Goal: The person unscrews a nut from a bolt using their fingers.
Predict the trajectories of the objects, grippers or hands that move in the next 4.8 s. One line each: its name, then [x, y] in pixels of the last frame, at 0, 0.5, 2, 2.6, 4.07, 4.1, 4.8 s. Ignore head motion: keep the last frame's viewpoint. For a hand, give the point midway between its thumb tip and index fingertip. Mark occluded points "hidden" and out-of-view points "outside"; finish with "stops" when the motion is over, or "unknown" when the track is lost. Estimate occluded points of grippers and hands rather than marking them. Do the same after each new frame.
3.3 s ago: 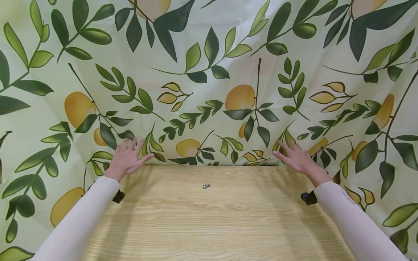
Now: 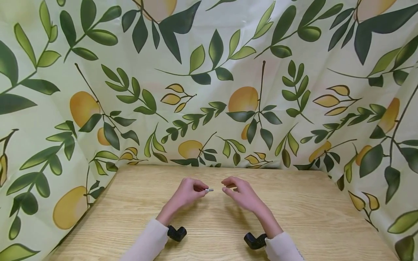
small silver bolt: [209, 190] [211, 194] [215, 197] stops
small silver nut: [207, 191] [209, 194] [215, 197] stops
left hand: [210, 193] [210, 197] [216, 201] stops
right hand: [224, 187] [218, 191] [217, 200] stops

